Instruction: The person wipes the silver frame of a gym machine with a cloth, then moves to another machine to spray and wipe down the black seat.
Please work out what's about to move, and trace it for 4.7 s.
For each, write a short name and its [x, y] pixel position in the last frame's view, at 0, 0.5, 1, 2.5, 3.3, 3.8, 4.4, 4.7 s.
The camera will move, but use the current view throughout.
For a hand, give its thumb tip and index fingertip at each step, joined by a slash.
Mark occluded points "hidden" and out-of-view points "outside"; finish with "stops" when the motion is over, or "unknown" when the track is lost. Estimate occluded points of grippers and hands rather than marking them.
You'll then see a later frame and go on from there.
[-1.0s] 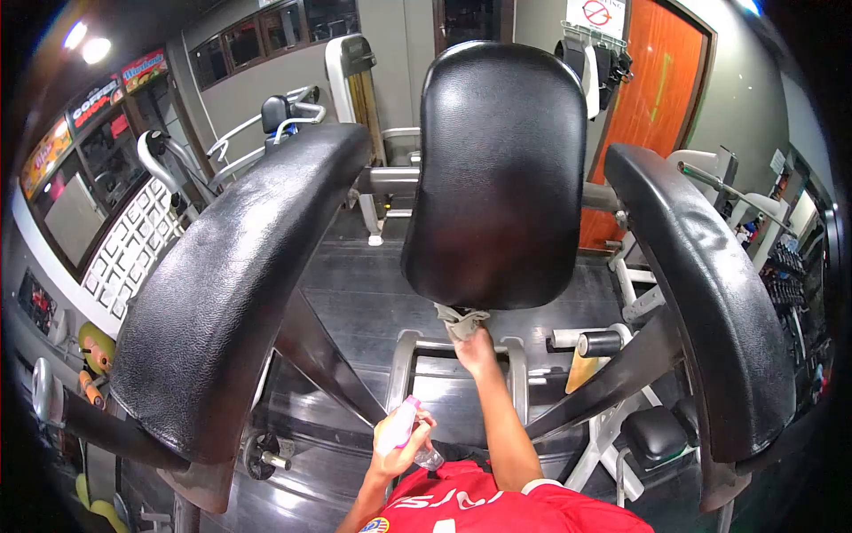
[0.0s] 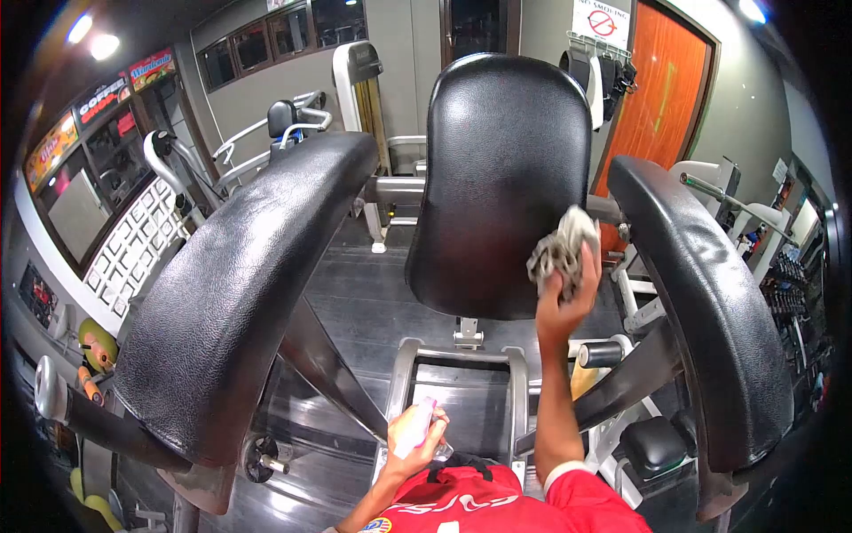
gray cleaning cloth: [563, 252] [480, 321] [493, 223] [503, 193] [515, 308] [517, 296] [556, 214] [552, 312]
left hand: [442, 421]/[441, 413] [441, 424]/[440, 416] [437, 425]/[437, 416] [434, 425]/[427, 406] [436, 427]/[425, 402] [438, 427]/[427, 403] [439, 422]/[434, 403] [438, 416]/[432, 396]
right hand: [555, 272]/[578, 247] [486, 334]/[479, 325] [485, 260]/[474, 243] [514, 218]/[513, 184] [520, 328]/[522, 308] [519, 316]/[514, 294] [558, 239]/[563, 208] [550, 316]/[564, 298]

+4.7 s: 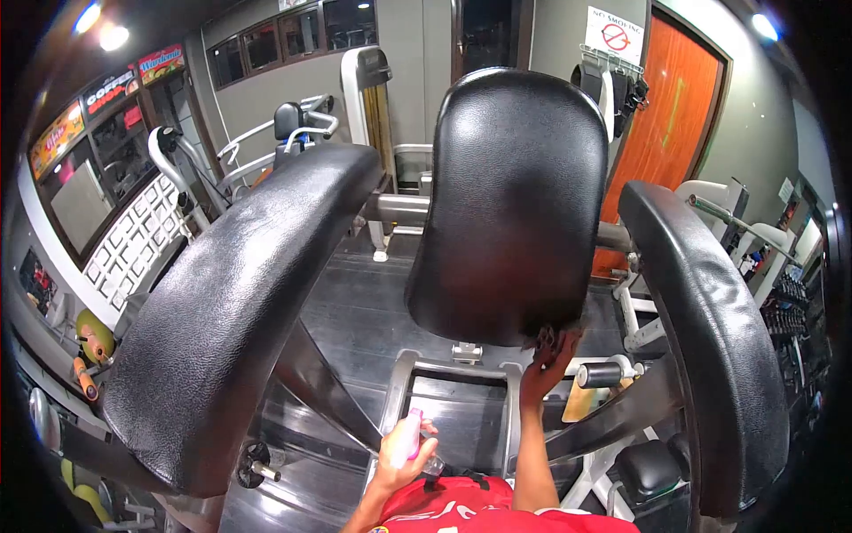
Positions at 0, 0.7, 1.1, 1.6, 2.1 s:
gray cleaning cloth: [554, 340] [605, 177] [554, 355] [593, 297] [557, 352]
clear spray bottle with pink top: [417, 441] [420, 435] [429, 427] [407, 436] [403, 439]
left hand: [432, 442]/[427, 422] [440, 435]/[434, 419] [447, 428]/[443, 412] [424, 438]/[419, 420] [419, 440]/[414, 420]
right hand: [551, 344]/[567, 326] [617, 181]/[618, 160] [563, 350]/[572, 334] [597, 303]/[603, 281] [561, 347]/[564, 337]

